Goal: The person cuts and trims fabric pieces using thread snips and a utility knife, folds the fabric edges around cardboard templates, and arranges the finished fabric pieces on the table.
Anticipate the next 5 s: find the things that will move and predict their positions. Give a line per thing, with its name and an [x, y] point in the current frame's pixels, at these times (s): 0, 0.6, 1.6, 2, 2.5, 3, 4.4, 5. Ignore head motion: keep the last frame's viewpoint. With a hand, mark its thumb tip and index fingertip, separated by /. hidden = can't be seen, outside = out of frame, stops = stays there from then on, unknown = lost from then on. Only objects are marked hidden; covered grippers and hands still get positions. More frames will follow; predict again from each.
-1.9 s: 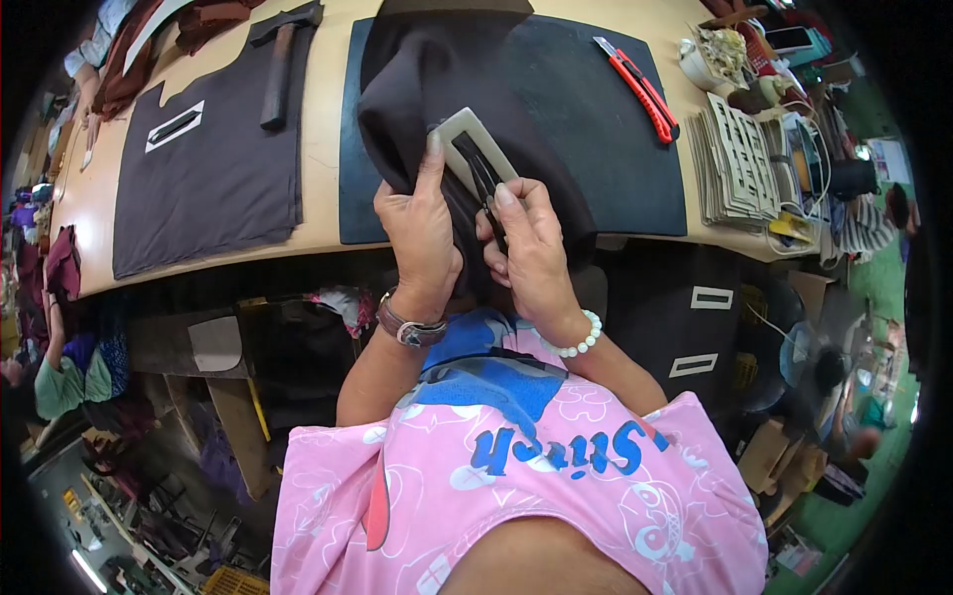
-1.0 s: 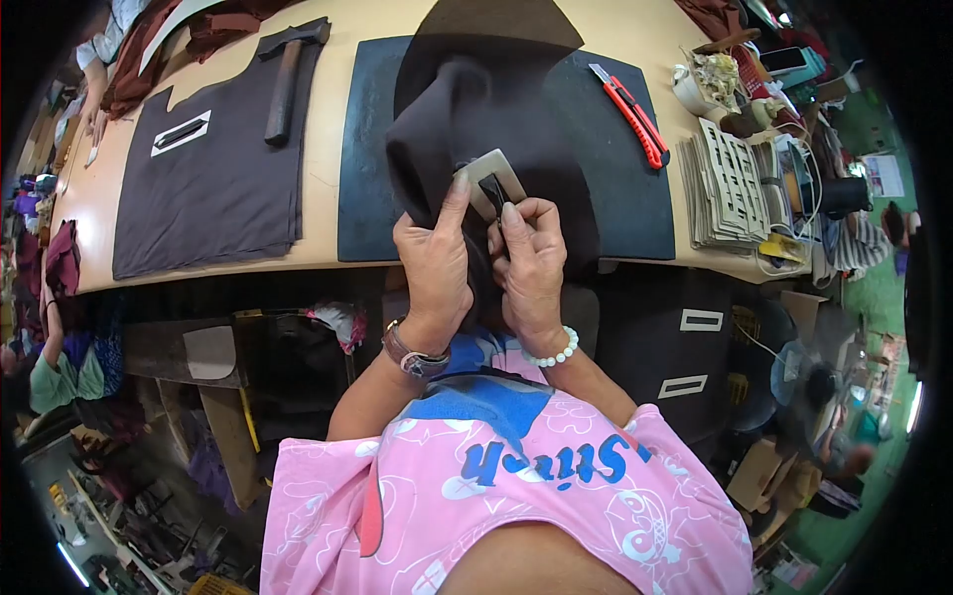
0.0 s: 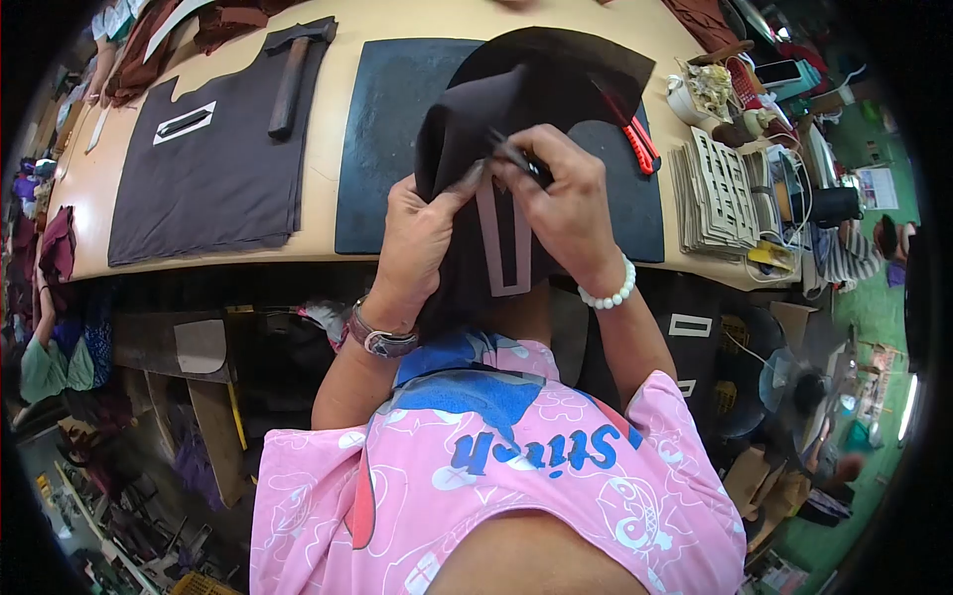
dark fabric panel with cardboard template: [499, 164] [424, 173] [267, 169] [449, 121] [457, 137] [449, 146] [458, 153] [466, 148]
black thread snips: [524, 161] [573, 207] [579, 180] [515, 198] [526, 205] [519, 208] [511, 227] [562, 219]
left hand: [479, 172]/[489, 162] [326, 128]/[312, 115] [288, 86]/[284, 96] [478, 119]/[486, 118] [494, 150]/[498, 149] [498, 153]/[502, 160] [491, 175]/[484, 160] [499, 161]/[490, 143]
right hand: [505, 171]/[507, 153] [543, 224]/[539, 212] [590, 158]/[564, 155] [531, 178]/[508, 175] [541, 177]/[538, 184] [528, 185]/[536, 189] [533, 201]/[531, 206] [566, 201]/[577, 192]

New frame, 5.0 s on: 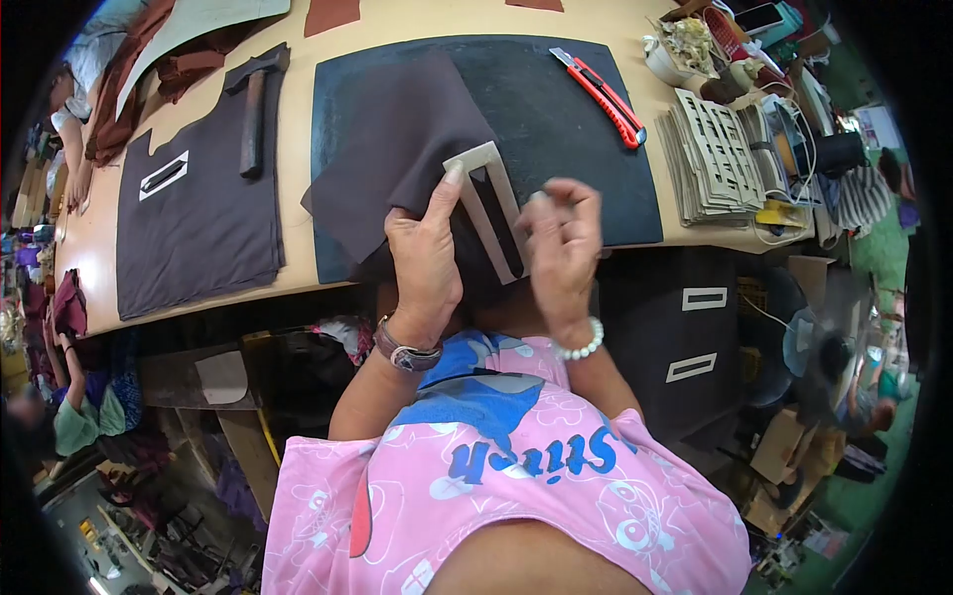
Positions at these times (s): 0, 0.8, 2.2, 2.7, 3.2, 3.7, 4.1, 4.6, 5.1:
dark fabric panel with cardboard template: [417, 164] [402, 166] [371, 207] [415, 238] [447, 240] [446, 242] [434, 248] [413, 254] [392, 262]
black thread snips: [539, 216] [595, 178] stops
left hand: [453, 172]/[443, 152] [449, 179]/[455, 167] [316, 155]/[318, 139] [317, 236]/[304, 200] [441, 221]/[444, 208] [422, 232]/[428, 221] [420, 232]/[427, 220] [406, 243]/[403, 226] [374, 251]/[364, 236]
right hand: [535, 200]/[548, 186] [469, 173]/[477, 166] [433, 237]/[433, 184] [515, 202]/[483, 158] [508, 202]/[491, 173] [521, 194]/[516, 165] [475, 197]/[478, 140] [458, 208]/[461, 146] [404, 224]/[398, 158]

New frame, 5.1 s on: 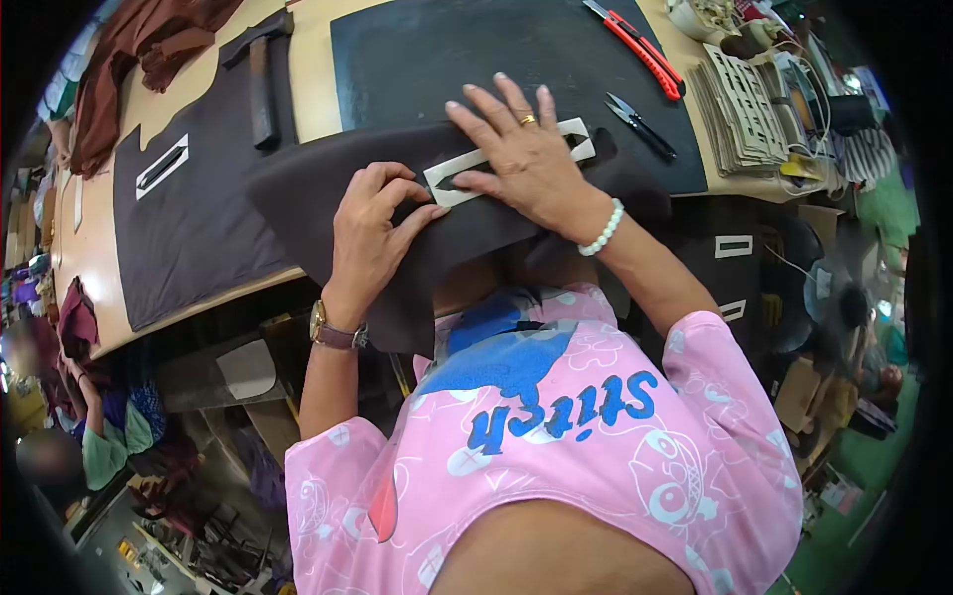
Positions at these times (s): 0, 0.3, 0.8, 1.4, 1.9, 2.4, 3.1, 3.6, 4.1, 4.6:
dark fabric panel with cardboard template: [454, 220] [441, 214] [231, 147] [477, 88] [470, 91] [473, 97] [463, 110] [443, 117] [443, 108] [419, 101]
left hand: [432, 210]/[421, 194] [430, 213]/[416, 200] [413, 102]/[307, 80] [501, 153]/[503, 111] [470, 161]/[464, 133] [458, 164]/[465, 149] [399, 195]/[394, 183] [377, 207]/[370, 201] [376, 211]/[369, 200] [331, 55]/[323, 48]
right hand: [460, 179]/[452, 108] [440, 183]/[421, 117] outside [702, 105]/[739, 82] [526, 137]/[510, 123] [531, 158]/[517, 142] [482, 141]/[483, 87] [455, 154]/[458, 96] [393, 191]/[381, 129] [364, 50]/outside

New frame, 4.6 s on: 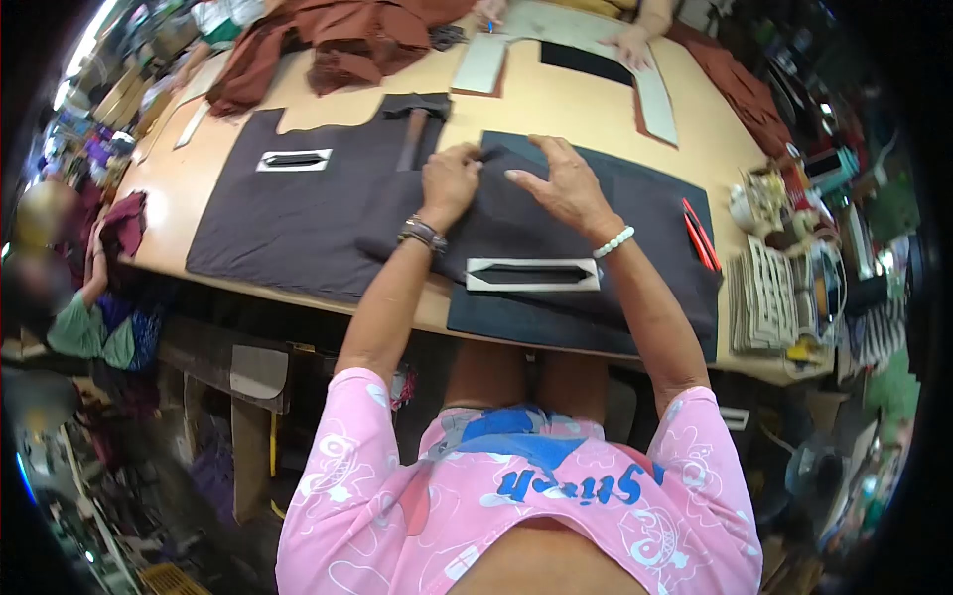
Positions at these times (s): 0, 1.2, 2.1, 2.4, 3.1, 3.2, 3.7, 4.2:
dark fabric panel with cardboard template: [529, 231] [353, 39] [310, 206] [310, 207] [302, 207] [299, 205] [297, 200] [310, 195]
hammer with wooden handle: [412, 134] [412, 134] [412, 134] [412, 134] [410, 131] [413, 129] [420, 140] [458, 128]
left hand: [478, 161]/[473, 152] [158, 40]/[177, 29] [214, 241]/[201, 232] [236, 208]/[209, 195] [381, 172]/[369, 160] [385, 169]/[371, 162] [388, 162]/[378, 167] [417, 133]/[414, 113]
right hand: [512, 177]/[533, 140] outside [381, 269]/[380, 219] [361, 251]/[386, 192] [398, 150]/[427, 121] [407, 132]/[435, 122] [408, 131]/[442, 113] [443, 107]/[465, 91]

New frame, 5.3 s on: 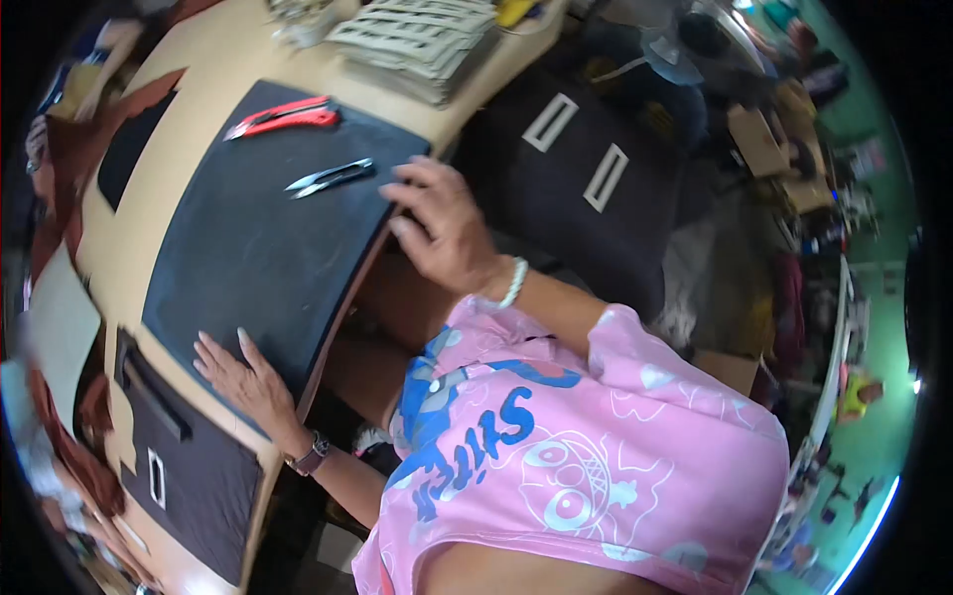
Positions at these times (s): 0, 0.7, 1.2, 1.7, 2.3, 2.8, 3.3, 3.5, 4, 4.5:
dark fabric panel with cardboard template: [596, 201] [597, 190] [269, 341] [152, 449] [196, 363] [233, 346] [237, 345] [234, 345] [229, 346] [226, 336]
black thread snips: [331, 177] [331, 177] [331, 177] [331, 177] [331, 177] [331, 177] [331, 177] [331, 177] [300, 104] [323, 227]
left hand: [242, 338]/[202, 333] [251, 335]/[215, 331] [270, 322]/[263, 297] [80, 361]/[71, 356] [243, 329]/[202, 328] unknown
right hand: [402, 223]/[391, 191] [625, 126]/[625, 124] [229, 312]/[251, 290] [279, 296]/[283, 285] [301, 336]/[240, 296] [354, 212]/[342, 190] [327, 131]/[328, 136] [305, 153]/[313, 144] [299, 126]/[310, 129] [316, 220]/[314, 190]

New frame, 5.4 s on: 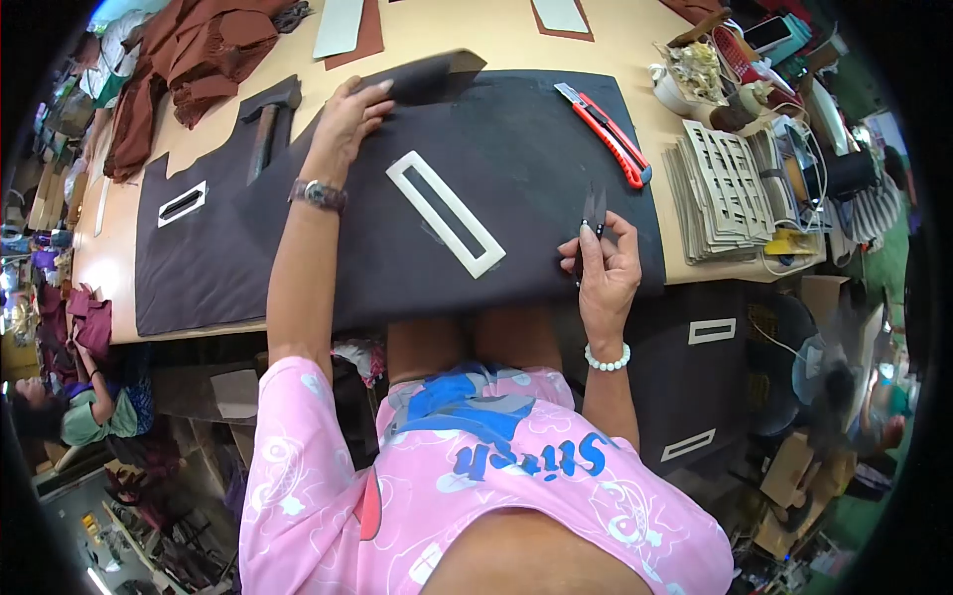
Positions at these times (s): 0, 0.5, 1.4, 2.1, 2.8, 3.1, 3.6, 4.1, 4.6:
black thread snips: [590, 234] [565, 224] [539, 264] [539, 264] [539, 264] [539, 264] [539, 264] hidden hidden
red utility knife: [608, 135] [608, 135] [601, 126] [445, 193] [440, 193] [423, 177] [406, 166] [426, 183] [454, 215]
left hand: [387, 80]/[364, 79] [431, 75]/[389, 38] [422, 222]/[396, 168] [400, 154]/[391, 97] [398, 163]/[407, 94] unknown
right hand: [588, 228]/[590, 221] [578, 231]/[575, 213] [598, 147]/[618, 121] [465, 217]/[441, 168] [460, 219]/[435, 175] [453, 203]/[429, 173] [424, 174]/[414, 167] [444, 196]/[447, 190] [488, 245]/[465, 207]

